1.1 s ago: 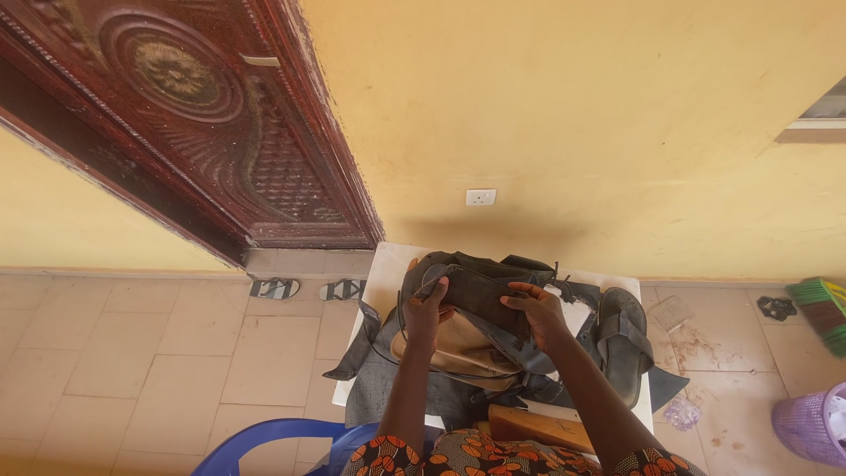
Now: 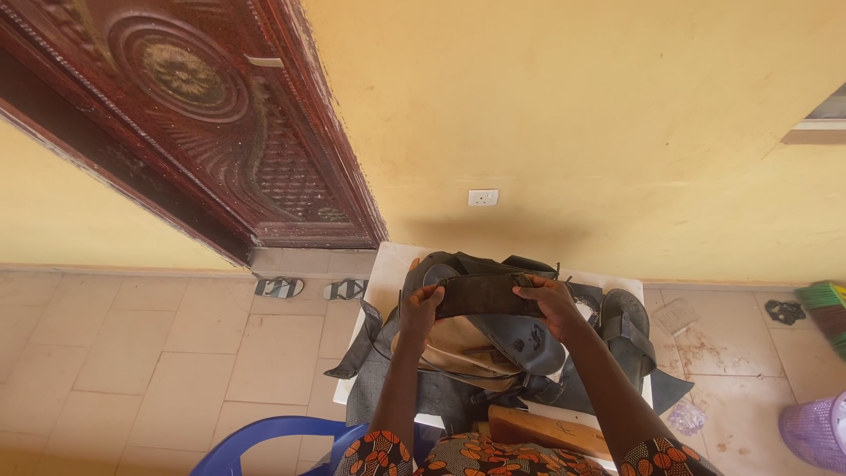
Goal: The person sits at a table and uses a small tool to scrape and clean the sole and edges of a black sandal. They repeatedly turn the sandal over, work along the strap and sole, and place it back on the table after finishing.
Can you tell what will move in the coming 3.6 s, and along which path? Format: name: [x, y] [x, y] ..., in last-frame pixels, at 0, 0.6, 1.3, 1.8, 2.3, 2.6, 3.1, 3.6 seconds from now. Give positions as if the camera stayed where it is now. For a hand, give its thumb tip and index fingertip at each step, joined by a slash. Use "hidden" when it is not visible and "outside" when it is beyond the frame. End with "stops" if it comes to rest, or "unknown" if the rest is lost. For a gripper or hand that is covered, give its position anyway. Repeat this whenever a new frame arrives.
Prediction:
black sandal strap with white stripes: [484, 294] [486, 297] [490, 306] [485, 305] [482, 313] [484, 313] [487, 312] [491, 308]
left hand: [443, 286]/[441, 288] [447, 309]/[445, 289] [463, 316]/[456, 300] [439, 293]/[435, 311] [452, 310]/[430, 305] [459, 311]/[428, 295] [457, 279]/[448, 270] [486, 272]/[481, 264]
right hand: [516, 288]/[518, 278] [525, 291]/[523, 275] [533, 303]/[521, 277] [513, 300]/[514, 307] [516, 319]/[521, 312] [520, 316]/[531, 303] [527, 306]/[530, 291] [557, 286]/[552, 275]

